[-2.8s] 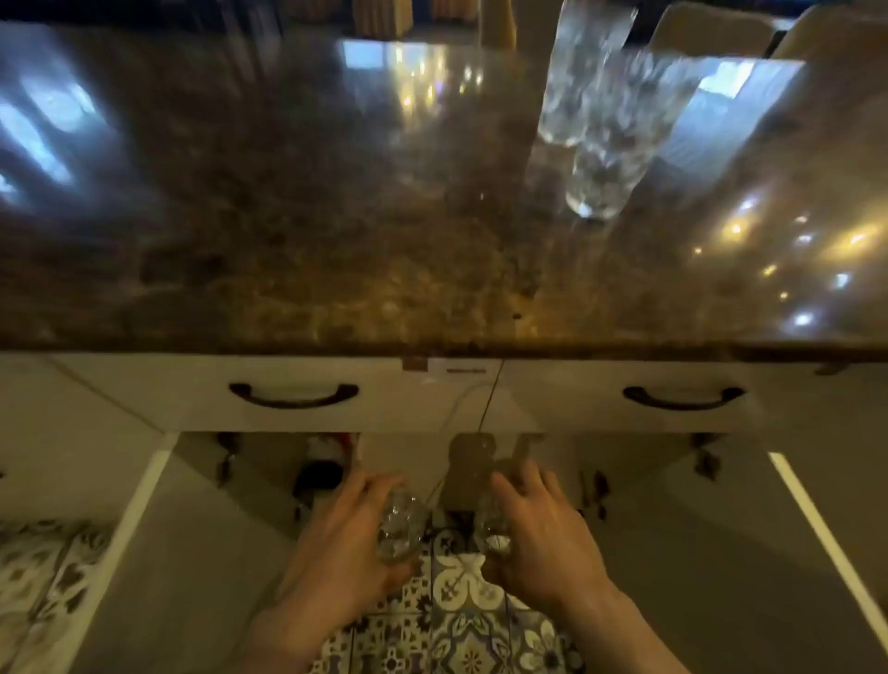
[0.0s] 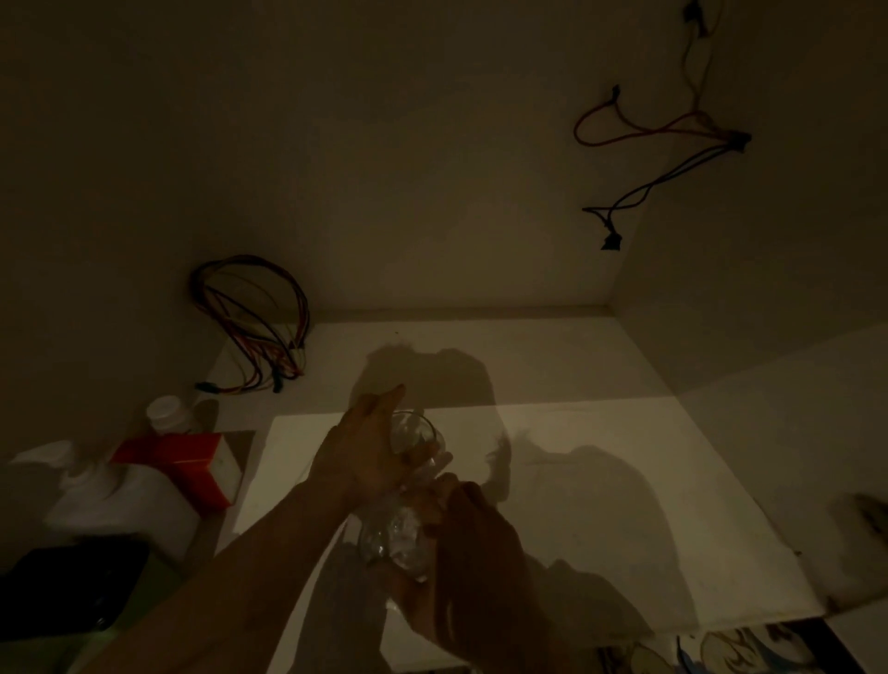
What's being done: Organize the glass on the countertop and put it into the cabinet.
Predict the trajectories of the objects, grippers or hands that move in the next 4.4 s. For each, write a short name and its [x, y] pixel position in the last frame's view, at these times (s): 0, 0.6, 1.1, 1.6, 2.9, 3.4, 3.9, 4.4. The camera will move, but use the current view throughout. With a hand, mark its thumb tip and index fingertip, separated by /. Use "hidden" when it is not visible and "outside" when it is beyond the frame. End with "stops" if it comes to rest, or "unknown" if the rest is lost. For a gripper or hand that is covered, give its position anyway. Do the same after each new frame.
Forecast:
left hand: [440, 446]/[402, 382] [436, 508]/[382, 431] unknown
right hand: [396, 555]/[410, 496] [510, 497]/[518, 433] unknown

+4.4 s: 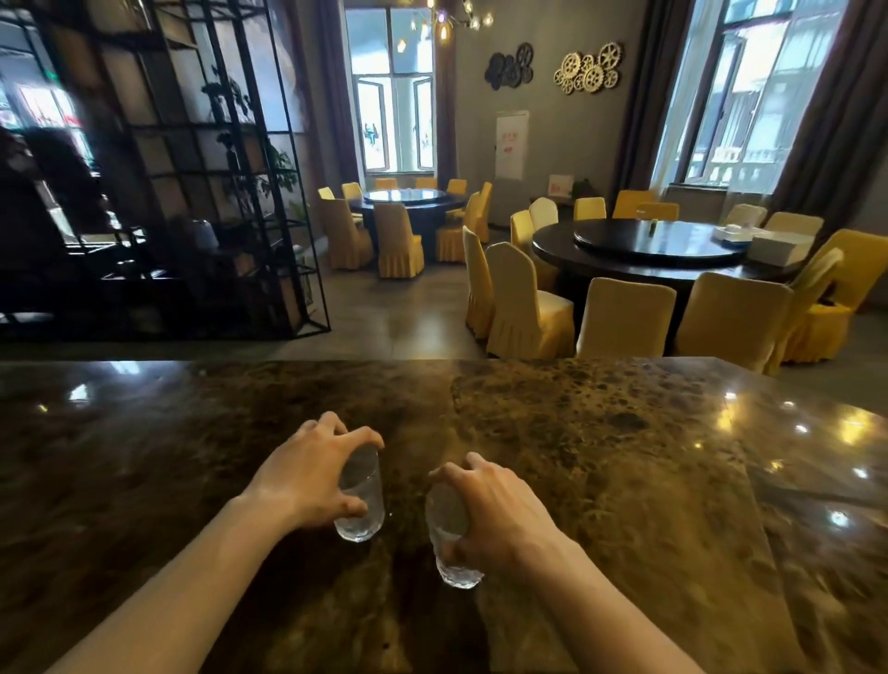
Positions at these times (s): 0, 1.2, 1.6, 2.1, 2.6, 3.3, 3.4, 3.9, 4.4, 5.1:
tall textured glass: [359, 495] outside outside outside outside outside outside outside outside outside
tall textured glass: [452, 535] outside outside outside outside outside outside outside outside outside
left hand: [370, 509]/[386, 441] outside outside outside outside outside outside outside outside outside
right hand: [438, 552]/[434, 470] outside outside outside outside outside/[425, 660] outside/[425, 659] outside/[428, 658] outside outside

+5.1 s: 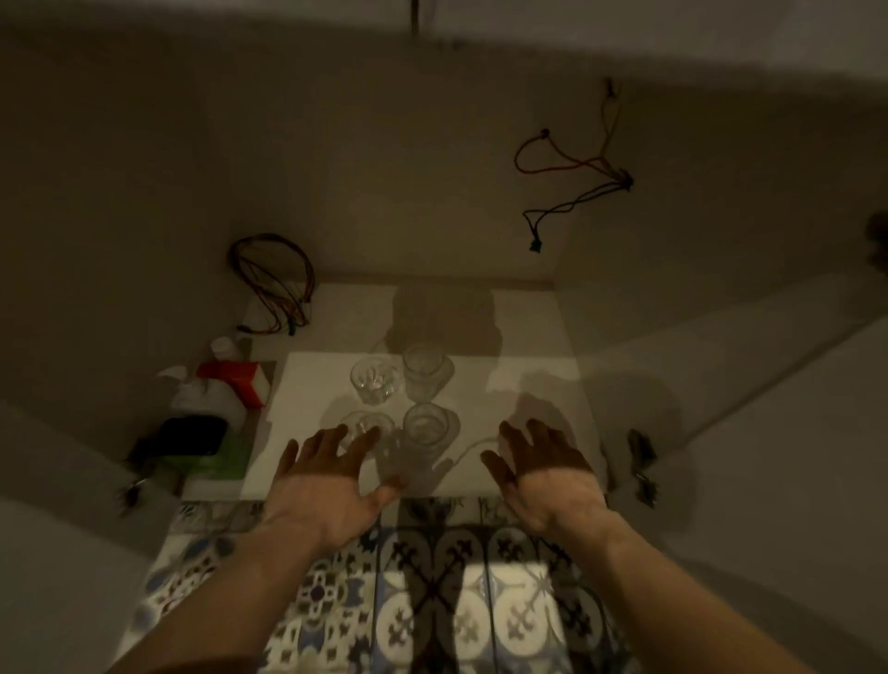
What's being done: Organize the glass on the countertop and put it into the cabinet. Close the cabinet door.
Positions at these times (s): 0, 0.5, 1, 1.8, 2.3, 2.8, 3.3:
white cabinet door: [62, 556] [62, 556] [62, 556] hidden hidden hidden outside
white cabinet door: [784, 528] [784, 528] [784, 528] outside [841, 564] [669, 438] [659, 387]
left hand: [403, 478]/[377, 423] [419, 539]/[364, 401] unknown
right hand: [489, 457]/[504, 427] [555, 505]/[582, 450] unknown

